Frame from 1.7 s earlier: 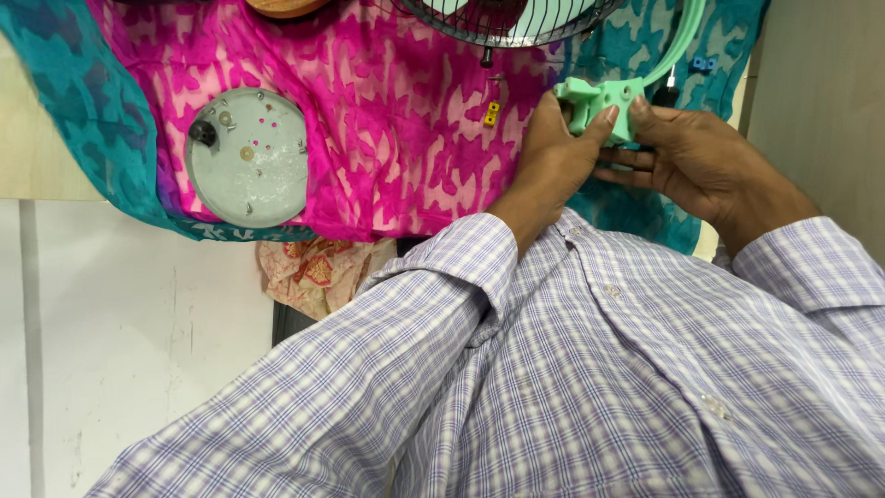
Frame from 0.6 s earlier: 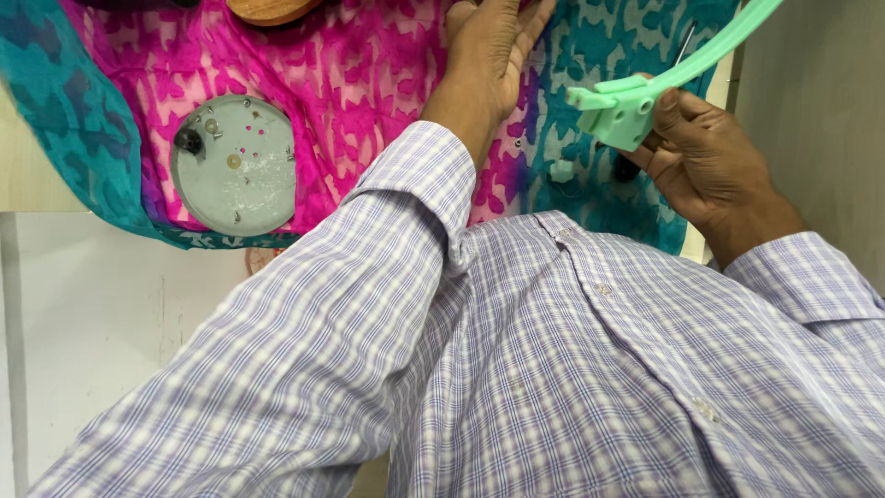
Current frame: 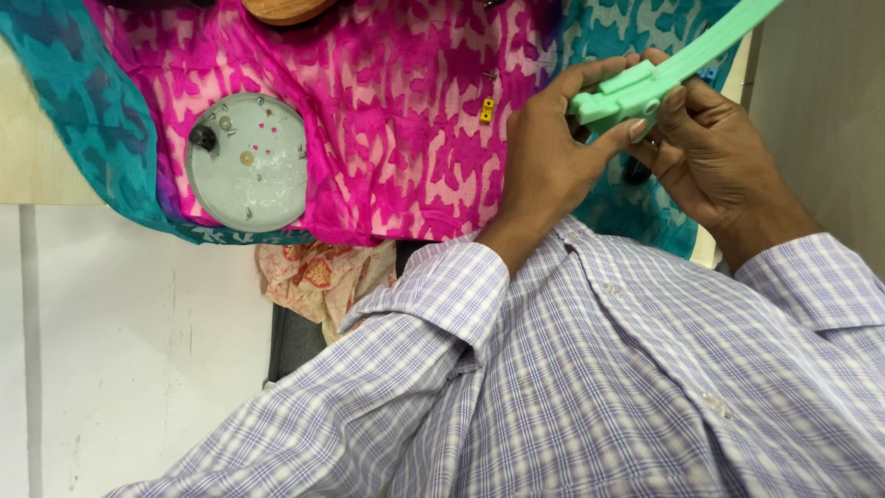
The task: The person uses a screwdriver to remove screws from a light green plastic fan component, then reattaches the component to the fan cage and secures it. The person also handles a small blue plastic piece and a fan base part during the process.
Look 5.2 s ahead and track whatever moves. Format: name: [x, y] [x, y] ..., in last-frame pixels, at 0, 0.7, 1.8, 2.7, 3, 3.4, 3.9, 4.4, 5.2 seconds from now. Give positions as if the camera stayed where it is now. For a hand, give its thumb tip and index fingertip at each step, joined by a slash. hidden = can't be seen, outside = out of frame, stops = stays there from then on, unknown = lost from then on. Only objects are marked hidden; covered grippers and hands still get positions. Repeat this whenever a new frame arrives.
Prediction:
light green plastic fan stand: [625, 100] [626, 106] [614, 67] [659, 57] [655, 49] [654, 43] [637, 62] [610, 125] [554, 124]
left hand: [646, 125]/[625, 64] [630, 125]/[593, 53] [661, 73]/[592, 29] [641, 90]/[637, 22] [638, 89]/[629, 17] [628, 77]/[621, 10] [645, 80]/[608, 33] [608, 130]/[584, 122] [552, 121]/[540, 122]
right hand: [668, 92]/[641, 65] [687, 66]/[645, 61] [598, 127]/[618, 33] [633, 108]/[660, 23] [632, 100]/[648, 29] [639, 95]/[646, 17] [608, 127]/[642, 19] [604, 185]/[648, 27] [641, 111]/[629, 120]

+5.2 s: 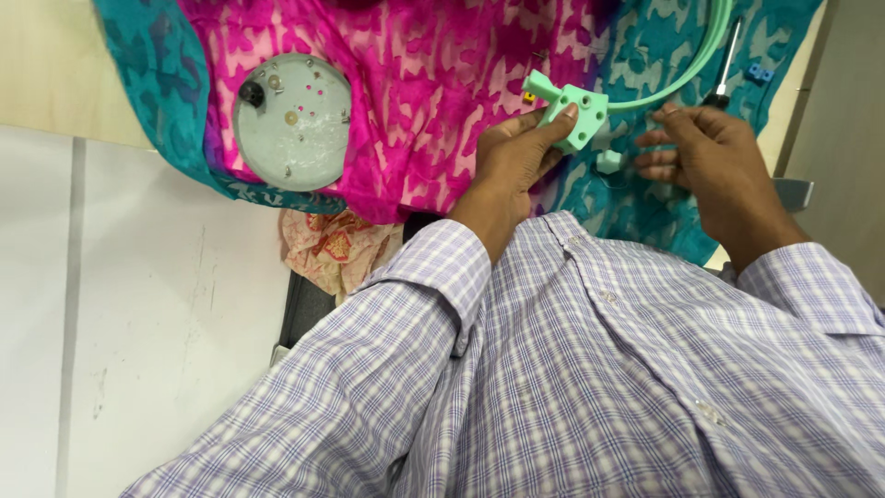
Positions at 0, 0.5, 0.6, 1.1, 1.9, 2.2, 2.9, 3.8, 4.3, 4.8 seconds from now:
light green plastic fan stand: [578, 116] [595, 102] [605, 103] [688, 131] outside outside [724, 59] [682, 63] [668, 90] [663, 89]
left hand: [577, 112]/[564, 112] [623, 100]/[572, 99] [636, 97]/[578, 98] [664, 94]/[632, 113] outside outside outside outside outside outside
right hand: [669, 111]/[654, 119] [672, 97]/[633, 136] [651, 102]/[620, 118] [644, 137]/[692, 108] outside/[884, 87] outside [728, 44]/[703, 26] [685, 54]/[679, 34] [671, 79]/[674, 48] [683, 67]/[689, 32]

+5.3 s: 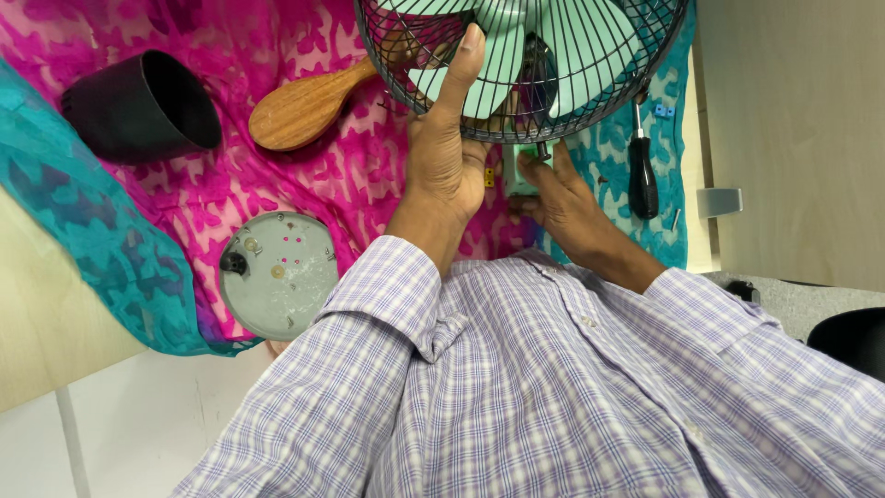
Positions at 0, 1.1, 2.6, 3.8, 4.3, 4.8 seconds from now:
light green plastic fan stand: [524, 169] [537, 143] [567, 136] [541, 155] [543, 137] [547, 128]
fan head with black cage and green blades: [523, 33] [520, 33] [562, 58] [524, 44] [511, 42] [526, 37]
left hand: [482, 50]/[476, 37] [470, 32]/[469, 26] [517, 80]/[517, 48] [490, 61]/[491, 40] [486, 39]/[468, 29] [492, 20]/[479, 28]
right hand: [532, 163]/[530, 126] [517, 152]/[528, 125] [525, 187]/[524, 174] [504, 154]/[519, 146] [506, 142]/[527, 123] [516, 147]/[519, 110]

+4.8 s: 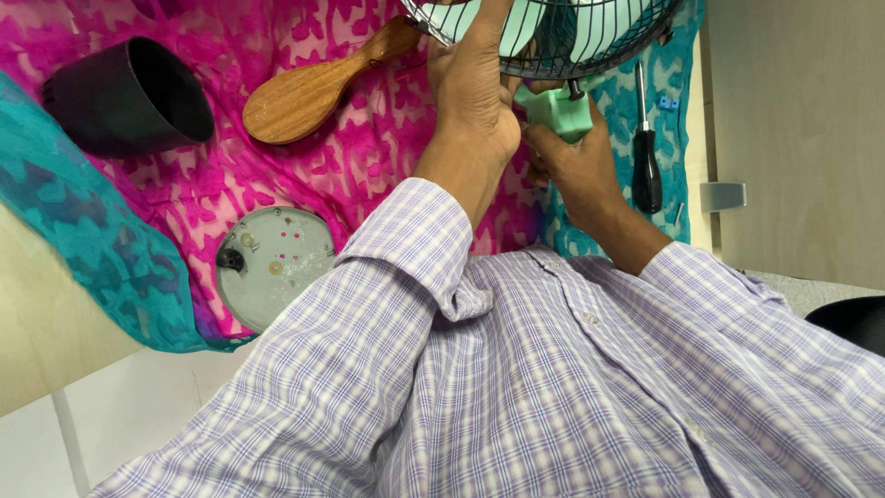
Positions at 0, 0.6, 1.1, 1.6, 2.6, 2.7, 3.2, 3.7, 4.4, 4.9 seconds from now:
light green plastic fan stand: [561, 112] [555, 109] [559, 96] [558, 91] [557, 71] [559, 67] [560, 70] [551, 72] [549, 59] [551, 58]
fan head with black cage and green blades: [542, 17] [540, 3] outside outside [525, 1] [534, 0] outside [523, 20] [522, 28] [521, 33]
small blue plastic piece: [668, 102] [668, 102] [668, 102] [668, 102] [668, 102] [668, 102] [668, 102] [670, 100] [672, 98] [591, 55]
left hand: outside/[494, 7] outside/[505, 3] outside/[505, 16] outside [583, 72]/[544, 59] [584, 71]/[538, 61] [586, 75]/[556, 82] [575, 77]/[548, 74] [576, 64]/[551, 69] [576, 67]/[546, 63]
right hand: [530, 131]/[533, 94] [523, 131]/[529, 95] [526, 121]/[536, 83] [521, 111]/[539, 80] [538, 100]/[543, 76] [539, 99]/[539, 89] [521, 121]/[530, 110] [619, 111]/[632, 85] [666, 102]/[682, 88] [600, 51]/[605, 38]

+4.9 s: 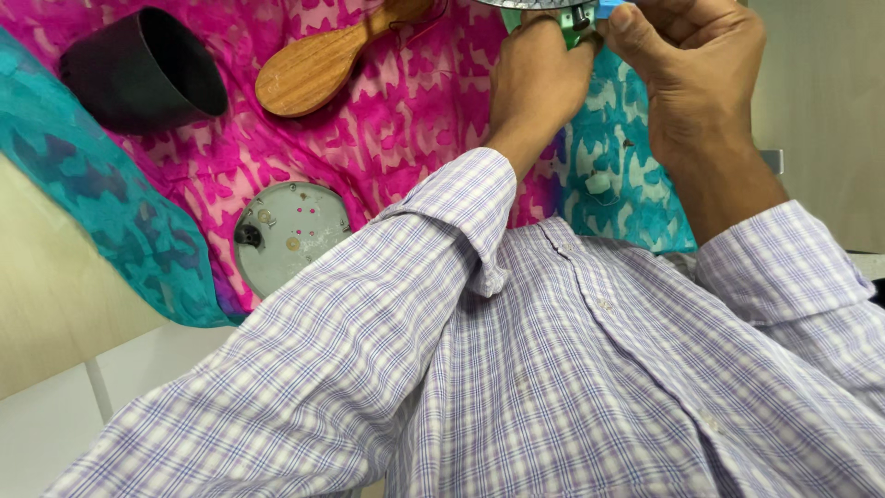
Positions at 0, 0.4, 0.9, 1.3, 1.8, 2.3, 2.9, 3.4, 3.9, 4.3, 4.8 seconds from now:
fan head with black cage and green blades: [536, 3] outside outside outside outside outside outside stops
small blue plastic piece: [610, 7] [583, 15] [570, 20] [569, 11] [576, 13] [579, 21] [584, 18] [585, 22] [576, 22] [577, 22] [570, 26]
left hand: [595, 35]/[563, 34] [589, 45]/[563, 39] [579, 48]/[562, 41] [582, 42]/[559, 32] [589, 42]/[561, 36] [589, 53]/[566, 46] [574, 64]/[563, 51] [588, 59]/[565, 48] [577, 59]/[560, 44] [589, 49]/[556, 38] [590, 54]/[557, 46]
right hand: [619, 8]/outside [591, 23]/outside [588, 33]/[593, 29] [584, 19]/[590, 10] [594, 6]/[603, 4] [590, 13]/[603, 20] [610, 12]/[621, 24] [612, 7]/[624, 15] [602, 3]/outside [601, 7]/outside outside/[663, 2]

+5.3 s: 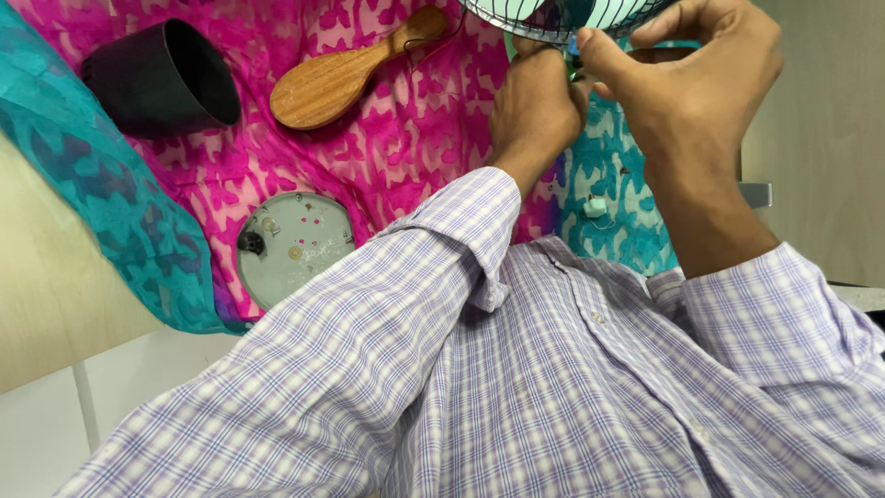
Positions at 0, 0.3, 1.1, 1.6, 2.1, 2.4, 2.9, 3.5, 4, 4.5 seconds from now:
light green plastic fan stand: [571, 71] [570, 76] [568, 73] [566, 74] [508, 46] [571, 64] [505, 48] [509, 48] [570, 75] [570, 74]
fan head with black cage and green blades: [564, 11] [559, 14] [547, 18] [545, 16] [544, 17] [548, 18] [546, 19] [568, 18] stops
right hand: [595, 35]/[639, 45] [596, 44]/[627, 63] [584, 39]/[605, 43] [579, 48]/[610, 49] [579, 42]/[605, 41] [614, 24]/[625, 14] [578, 47]/[614, 33] [571, 37]/[622, 71] [601, 39]/[595, 61] [590, 43]/[585, 75]

